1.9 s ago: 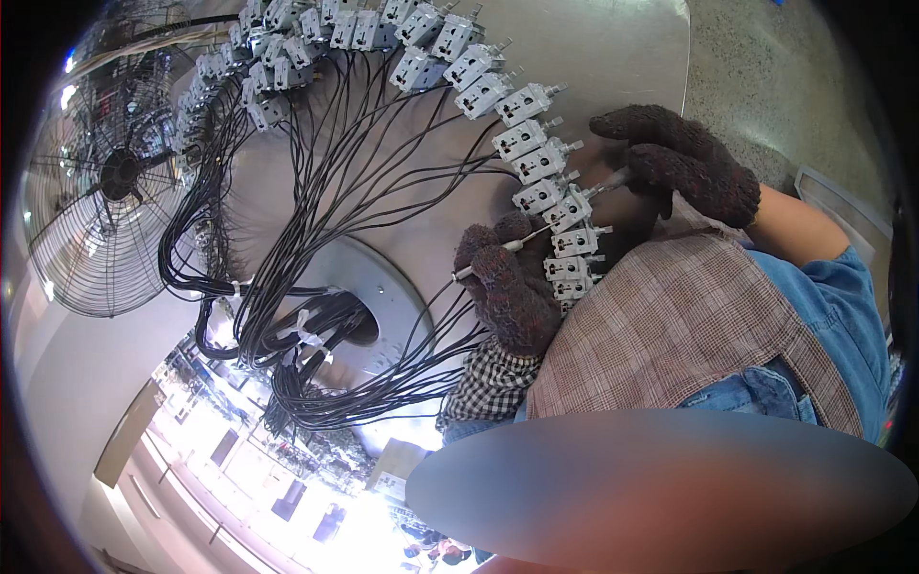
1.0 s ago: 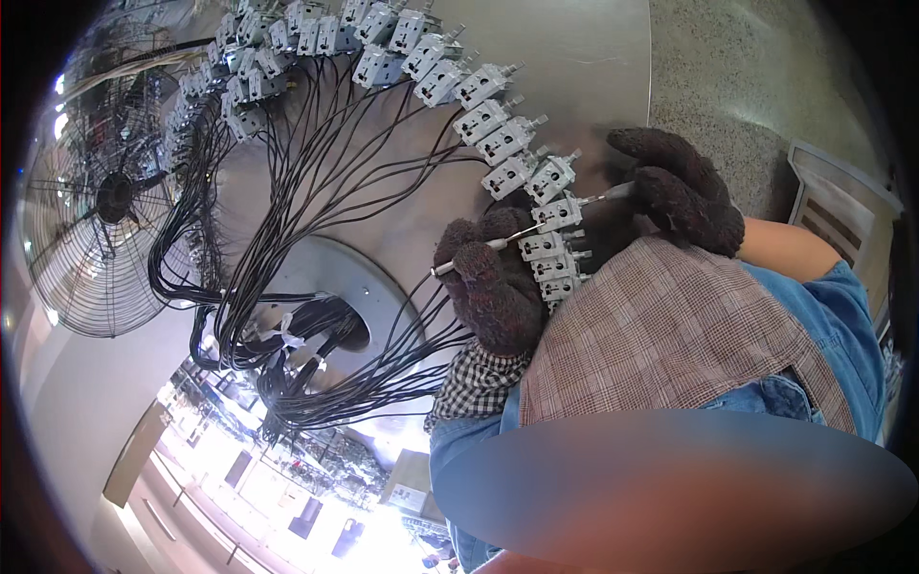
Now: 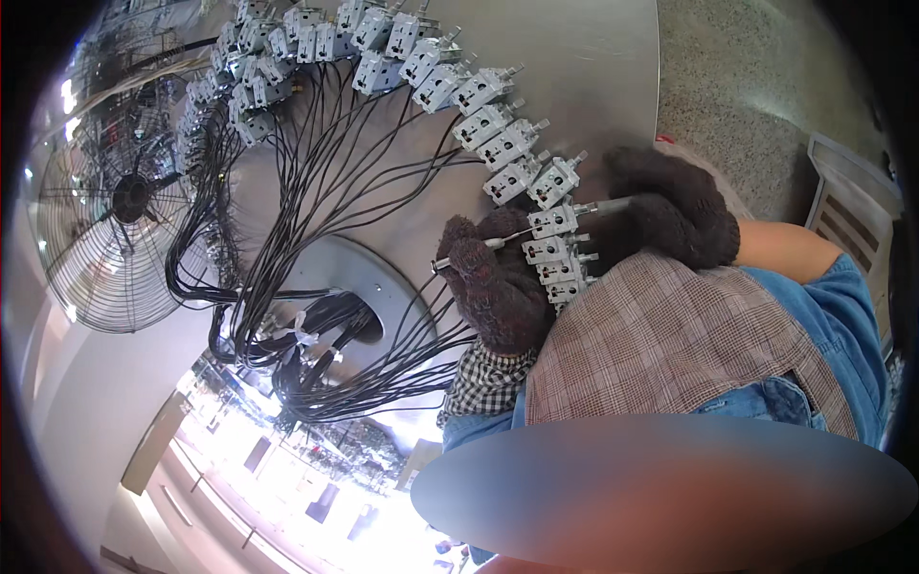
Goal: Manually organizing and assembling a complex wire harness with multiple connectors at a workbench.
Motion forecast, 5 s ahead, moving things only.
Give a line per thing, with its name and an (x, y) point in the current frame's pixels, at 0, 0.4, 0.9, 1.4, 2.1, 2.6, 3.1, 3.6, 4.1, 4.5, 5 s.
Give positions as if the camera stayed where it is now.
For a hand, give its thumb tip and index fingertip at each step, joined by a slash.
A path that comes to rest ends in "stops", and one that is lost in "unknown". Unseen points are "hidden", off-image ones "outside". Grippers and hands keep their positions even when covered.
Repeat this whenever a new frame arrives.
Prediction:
right hand: (638, 205)/(615, 162) (640, 209)/(620, 160) (631, 190)/(607, 160) (627, 207)/(611, 172) (644, 187)/(617, 146) (634, 189)/(613, 152) (627, 175)/(603, 153) (631, 171)/(608, 143) (634, 179)/(607, 145) (632, 175)/(609, 138) (626, 171)/(603, 153)

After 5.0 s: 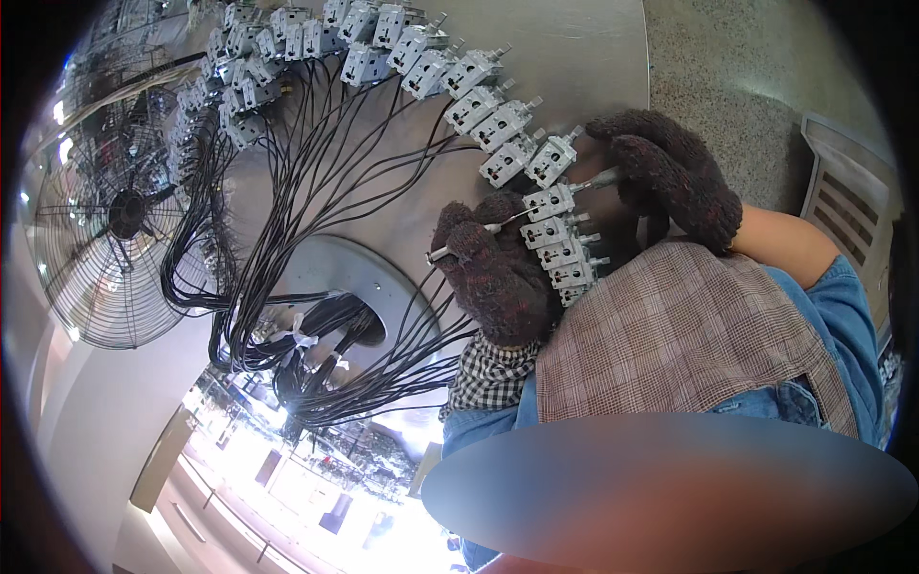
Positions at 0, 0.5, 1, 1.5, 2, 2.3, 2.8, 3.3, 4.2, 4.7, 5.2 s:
slim silver precision screwdriver with end cap: (480, 234) (476, 234) (481, 253) (486, 267) (471, 252) stops
gray-handled adjusting screwdriver: (606, 178) (605, 179) (625, 178) (608, 213) (590, 213) (593, 209) stops
left hand: (462, 228)/(470, 204) (450, 227)/(489, 195) (455, 248)/(500, 212) (463, 263)/(497, 227) (440, 235)/(524, 181) (453, 226)/(529, 186) (450, 228)/(515, 181) (448, 232)/(511, 185) (452, 224)/(517, 180) stops
right hand: (624, 148)/(599, 132) (633, 156)/(604, 122) (665, 169)/(641, 124) (634, 208)/(611, 164) (622, 214)/(597, 180) (625, 208)/(599, 171) (624, 196)/(595, 160) (620, 194)/(595, 166) (615, 199)/(590, 159) (617, 191)/(592, 150) (619, 197)/(596, 145)

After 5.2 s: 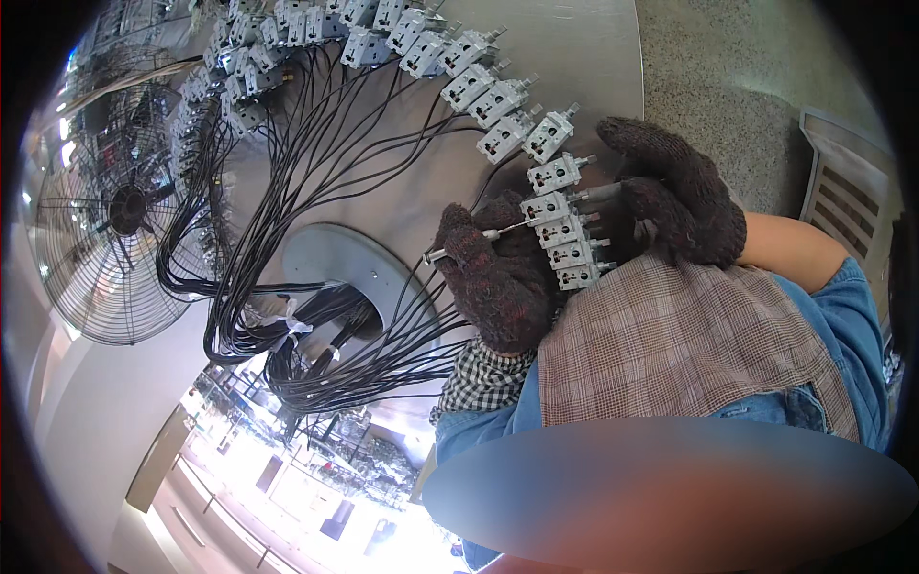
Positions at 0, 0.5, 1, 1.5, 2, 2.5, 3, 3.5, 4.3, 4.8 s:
slim silver precision screwdriver with end cap: (477, 240) (476, 239) (477, 238) (486, 264) (474, 238) (453, 199) (469, 186) (482, 202) stops
gray-handled adjusting screwdriver: (603, 192) (602, 191) (602, 190) (615, 210) (604, 204) (584, 161) (610, 145) (618, 150) stops
left hand: (460, 215)/(523, 171) (458, 210)/(531, 170) (456, 215)/(531, 169) (459, 276)/(491, 231) (447, 220)/(513, 176) (428, 191)/(458, 154) (462, 175)/(489, 136) (457, 185)/(532, 132) (451, 192)/(521, 136) (454, 192)/(502, 158)
right hand: (637, 183)/(611, 128) (631, 187)/(602, 141) (634, 185)/(608, 134) (643, 202)/(618, 154) (634, 206)/(611, 172) (611, 130)/(584, 105) (643, 128)/(619, 94) (648, 130)/(623, 89) (643, 120)/(612, 101) (644, 105)/(613, 100)

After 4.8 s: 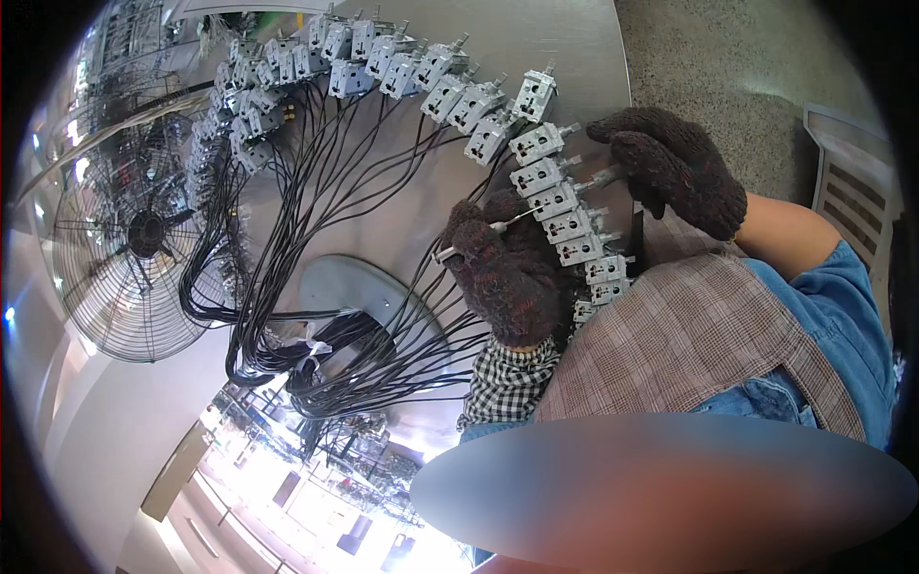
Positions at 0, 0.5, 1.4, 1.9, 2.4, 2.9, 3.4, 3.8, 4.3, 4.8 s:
slim silver precision screwdriver with end cap: (485, 232) (483, 237) (486, 237) (485, 238) (497, 260) stops
gray-handled adjusting screwdriver: (605, 177) (605, 179) (608, 180) (606, 181) (625, 205) stops
left hand: (458, 224)/(499, 190) (449, 226)/(511, 174) (456, 229)/(519, 174) (459, 226)/(520, 173) (467, 266)/(506, 222) (461, 250)/(519, 205) (470, 239)/(523, 196) (466, 242)/(515, 199) (469, 243)/(520, 204) (470, 247)/(521, 207)
right hand: (625, 134)/(598, 128) (637, 156)/(607, 114) (633, 156)/(604, 121) (636, 162)/(606, 119) (658, 195)/(632, 146) (646, 208)/(628, 164) (642, 220)/(629, 179) (648, 204)/(631, 165) (646, 200)/(626, 163) (641, 220)/(635, 187)

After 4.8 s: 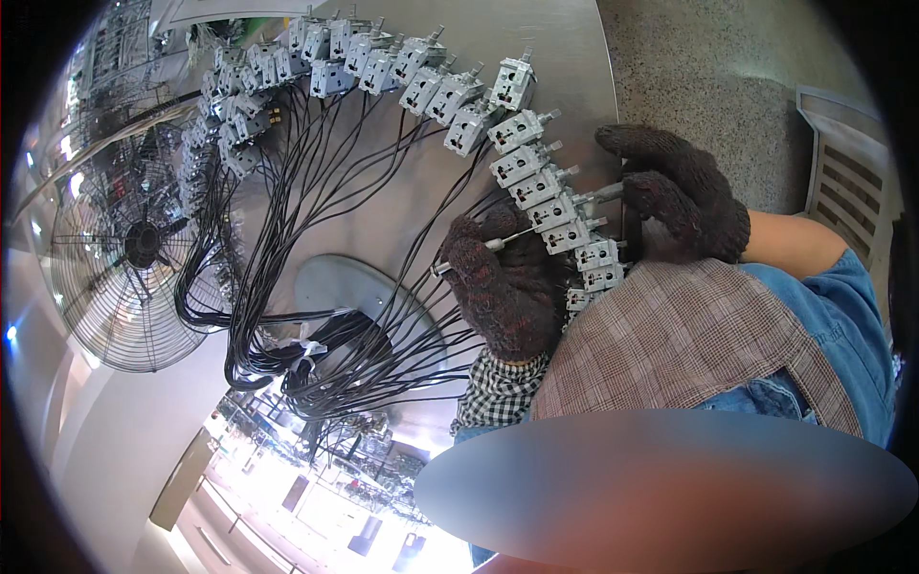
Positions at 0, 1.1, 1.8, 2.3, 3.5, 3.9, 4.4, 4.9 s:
slim silver precision screwdriver with end cap: (482, 250) (489, 256) (492, 257) (494, 258) (491, 256) (493, 259) (494, 262) (504, 270)
gray-handled adjusting screwdriver: (609, 192) (611, 213) (614, 216) (616, 217) (608, 211) (612, 212) (613, 214) (637, 212)
left hand: (456, 242)/(507, 199) (465, 265)/(472, 229) (472, 267)/(474, 228) (473, 266)/(477, 225) (470, 268)/(479, 232) (470, 256)/(496, 245) (476, 273)/(485, 238) (476, 277)/(488, 239)
right hand: (633, 207)/(624, 171) (635, 225)/(619, 183) (639, 225)/(620, 190) (642, 217)/(619, 189) (632, 219)/(622, 182) (638, 214)/(615, 167) (638, 216)/(619, 169) (664, 218)/(649, 179)

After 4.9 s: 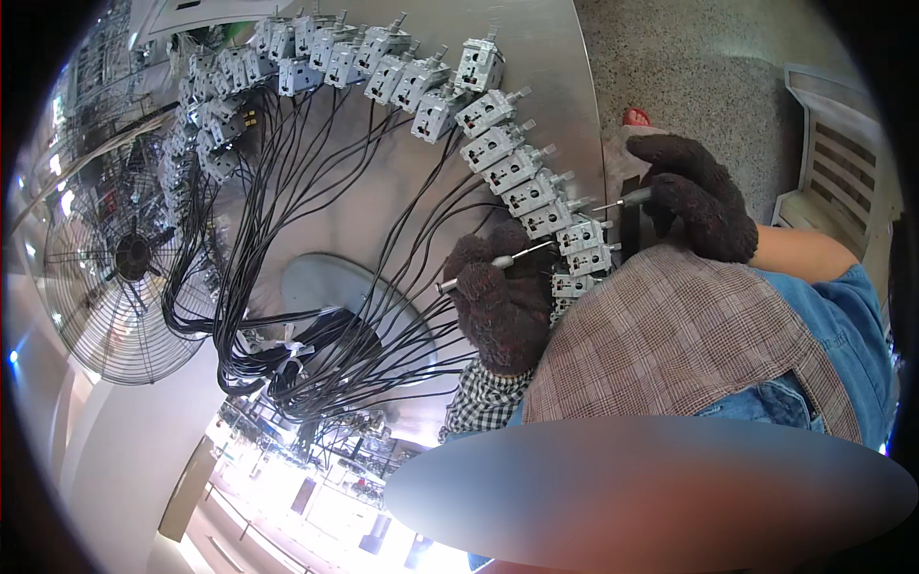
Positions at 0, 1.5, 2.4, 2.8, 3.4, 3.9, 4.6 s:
gray-handled adjusting screwdriver: (635, 198) (623, 220) stops
left hand: (464, 275)/(476, 233) (480, 282)/(486, 243) (479, 261)/(495, 247) (490, 262)/(498, 246) (476, 280)/(491, 240) (468, 267)/(497, 252) (478, 276)/(493, 241)
right hand: (664, 203)/(646, 162) (649, 212)/(622, 188) (639, 229)/(622, 198) (638, 232)/(618, 198) (641, 225)/(618, 185) (639, 213)/(611, 182) (638, 235)/(617, 193)

